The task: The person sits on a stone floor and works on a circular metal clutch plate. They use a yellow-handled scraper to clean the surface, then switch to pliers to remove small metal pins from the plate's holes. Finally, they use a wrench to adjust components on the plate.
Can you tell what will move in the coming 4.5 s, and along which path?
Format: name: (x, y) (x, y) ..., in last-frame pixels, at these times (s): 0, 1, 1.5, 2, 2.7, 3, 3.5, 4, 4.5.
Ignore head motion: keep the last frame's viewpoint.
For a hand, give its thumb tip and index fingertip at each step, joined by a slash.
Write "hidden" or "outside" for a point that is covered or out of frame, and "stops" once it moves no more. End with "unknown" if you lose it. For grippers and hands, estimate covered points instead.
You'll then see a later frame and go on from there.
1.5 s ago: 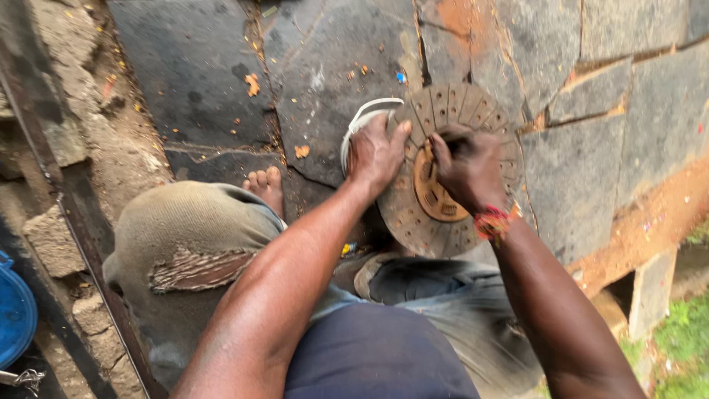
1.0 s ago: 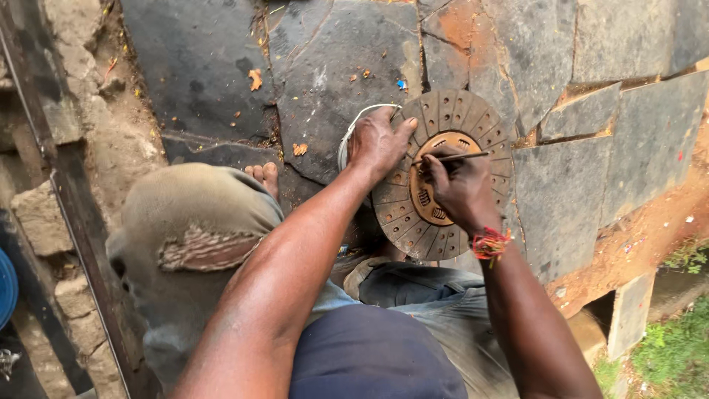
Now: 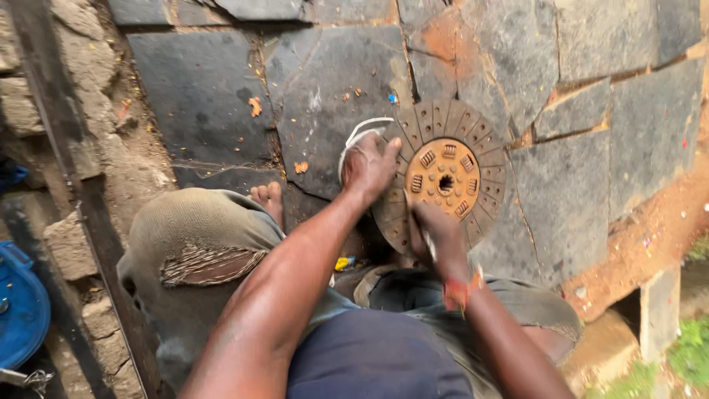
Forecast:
thin metal punch rod: (428, 241) (440, 214) (446, 136) (438, 130) (432, 140) (428, 142) (433, 144) (421, 191) hidden
left hand: (399, 139)/(378, 131) (398, 152)/(387, 151) (398, 140)/(389, 144) (393, 136)/(386, 152) (392, 136)/(384, 154) (392, 134)/(383, 151) (391, 129)/(386, 141) (391, 128)/(386, 149) (398, 135)/(390, 148)
right hand: (411, 215)/(412, 214) (443, 219)/(446, 212) (487, 100)/(455, 120) (474, 83)/(457, 98) (474, 83)/(454, 103) (468, 94)/(451, 108) (424, 142)/(422, 146) (414, 185)/(408, 165) (422, 212)/(412, 190)

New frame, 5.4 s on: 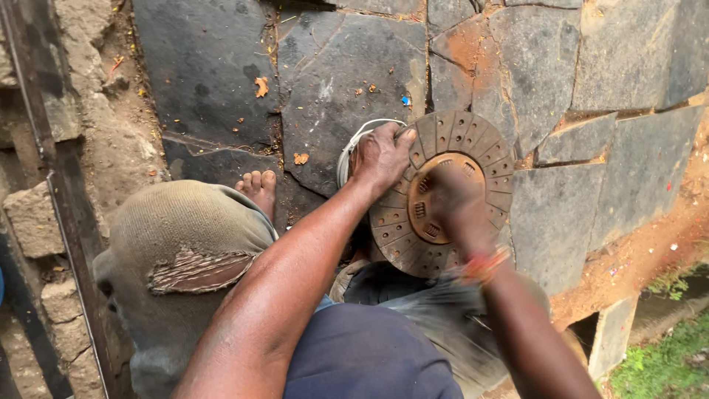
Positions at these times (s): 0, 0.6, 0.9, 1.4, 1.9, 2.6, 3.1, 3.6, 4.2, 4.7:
round clutch plate with rusty hub: (443, 195) (443, 194) (444, 190) (442, 189) (442, 188) (449, 183) (435, 220) (444, 130) (447, 156) (462, 196)
thin metal punch rod: hidden (450, 164) (454, 135) (450, 126) (451, 126) hidden hidden outside outside hidden
left hand: (413, 133)/(402, 136) (410, 131)/(401, 138) (410, 130)/(396, 138) (406, 128)/(396, 139) (404, 127)/(393, 137) (408, 122)/(396, 124) (417, 46)/(422, 53) outside outside outside
right hand: (450, 175)/(442, 178) (436, 169)/(434, 166) (437, 145)/(439, 141) (428, 142)/(432, 145) (429, 144)/(433, 144) (428, 164)/(430, 156) (407, 124)/(406, 93) (445, 125)/(440, 124) (426, 172)/(424, 170) (383, 254)/(385, 237)

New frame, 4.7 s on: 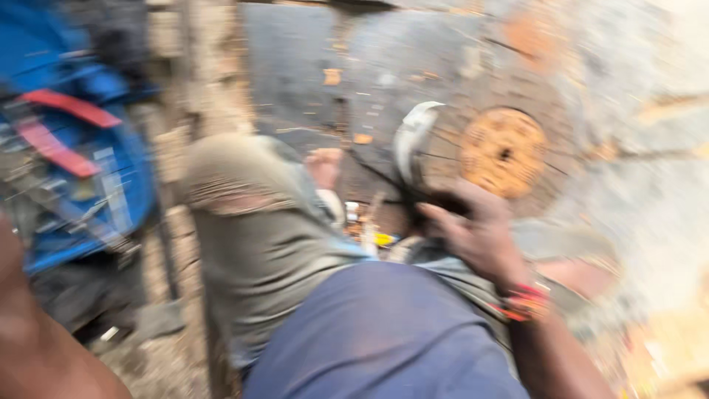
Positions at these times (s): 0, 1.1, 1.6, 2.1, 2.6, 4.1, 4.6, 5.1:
round clutch plate with rusty hub: (502, 153) (497, 155) (497, 156) (494, 160) (501, 174) (508, 157) (503, 155) (499, 151)
yellow-handled scraper knife: hidden (520, 128) (523, 129) (517, 148) (541, 100) (525, 167) (537, 78) (510, 142)
left hand: (56, 137)/(27, 125) (456, 114)/(446, 120) (459, 112)/(451, 116) (457, 119)/(450, 120) (462, 132)/(459, 140) (465, 120)/(454, 124) (461, 115)/(453, 125) (460, 115)/(452, 119)
right hand: (425, 208)/(427, 195) (488, 129)/(493, 137) (494, 134)/(502, 138) (480, 156)/(487, 157) (505, 135)/(512, 136) (482, 172)/(489, 172) (491, 133)/(499, 146) (486, 141)/(497, 152)

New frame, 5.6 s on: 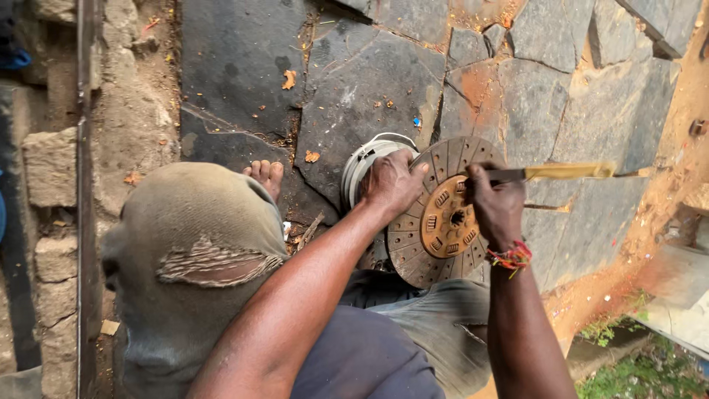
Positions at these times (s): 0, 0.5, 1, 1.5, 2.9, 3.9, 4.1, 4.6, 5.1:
round clutch plate with rusty hub: (450, 214) (451, 211) (448, 203) (454, 202) (441, 231) (520, 239) (520, 239) (507, 233) (496, 229)
yellow-handled scraper knife: (537, 172) (515, 158) (509, 134) (471, 221) (449, 195) (382, 219) (419, 207) (430, 180) (436, 178)
left hand: (423, 164)/(415, 172) (427, 164)/(413, 169) (424, 155)/(413, 156) (425, 152)/(413, 157) (443, 191)/(450, 154) (419, 214)/(412, 187) (412, 214)/(424, 193) (404, 198)/(404, 192) (416, 190)/(406, 193)
right hand: (475, 163)/(469, 169) (465, 166)/(468, 171) (454, 158)/(454, 175) (431, 201)/(435, 209) (432, 196)/(430, 184) (403, 201)/(401, 176) (483, 158)/(501, 140) (478, 162)/(502, 147) (472, 163)/(493, 150)

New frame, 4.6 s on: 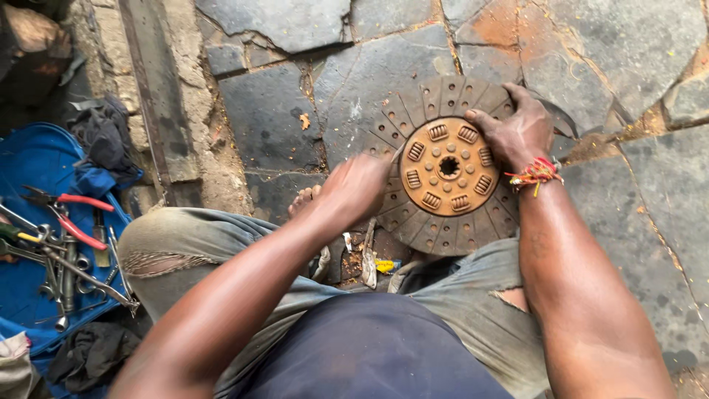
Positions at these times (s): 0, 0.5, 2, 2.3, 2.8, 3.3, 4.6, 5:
round clutch plate with rusty hub: (448, 166) (443, 168) (356, 174) (401, 165) (410, 161) (418, 168) (426, 165) (440, 171)
yellow-handled scraper knife: (395, 155) (398, 150) (452, 89) (433, 145) (438, 151) (439, 152) (434, 176) (450, 165)
left hand: (370, 179)/(378, 175) (375, 168)/(377, 175) (333, 129)/(329, 131) (380, 140)/(387, 153) (383, 135)/(389, 150) (385, 136)/(389, 149) (378, 130)/(381, 141) (386, 143)/(389, 150)
right hand: (468, 115)/(508, 85) (466, 120)/(503, 94) (402, 125)/(402, 124) (391, 146)/(398, 138) (410, 137)/(406, 134) (401, 149)/(402, 148) (406, 149)/(403, 146) (422, 165)/(425, 162)

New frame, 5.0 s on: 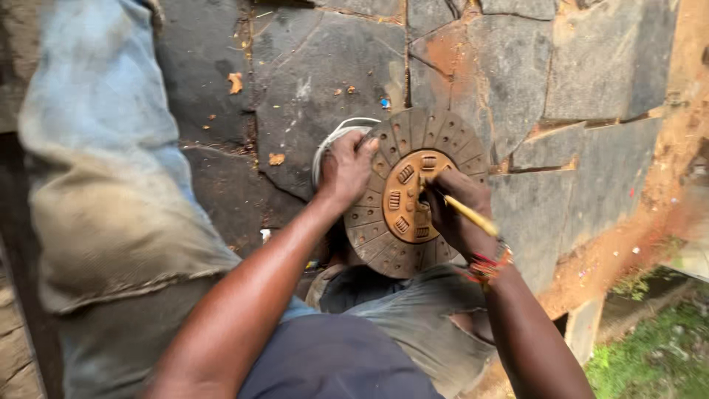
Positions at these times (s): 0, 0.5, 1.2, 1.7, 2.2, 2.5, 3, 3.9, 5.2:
round clutch plate with rusty hub: (419, 194) (466, 204) stops
thin metal punch rod: hidden outside outside outside hidden hidden hidden hidden (481, 139)
yellow-handled scraper knife: (456, 206) (429, 175) (242, 128) outside stops
red-handled pliers: outside outside outside outside outside outside (147, 314) (491, 348) (543, 222)
left hand: (370, 149)/(364, 153) (193, 121)/(192, 65) outside outside outside outside outside/(62, 393) (488, 397)/(457, 395) (476, 147)/(473, 152)
right hand: (431, 199)/(437, 198) (395, 184)/(399, 189) (240, 217)/(271, 214) (35, 353)/(22, 309) (348, 253)/(334, 237) (356, 258)/(340, 245) (355, 391)/(311, 334) (507, 364)/(492, 356) (520, 249)/(536, 232)

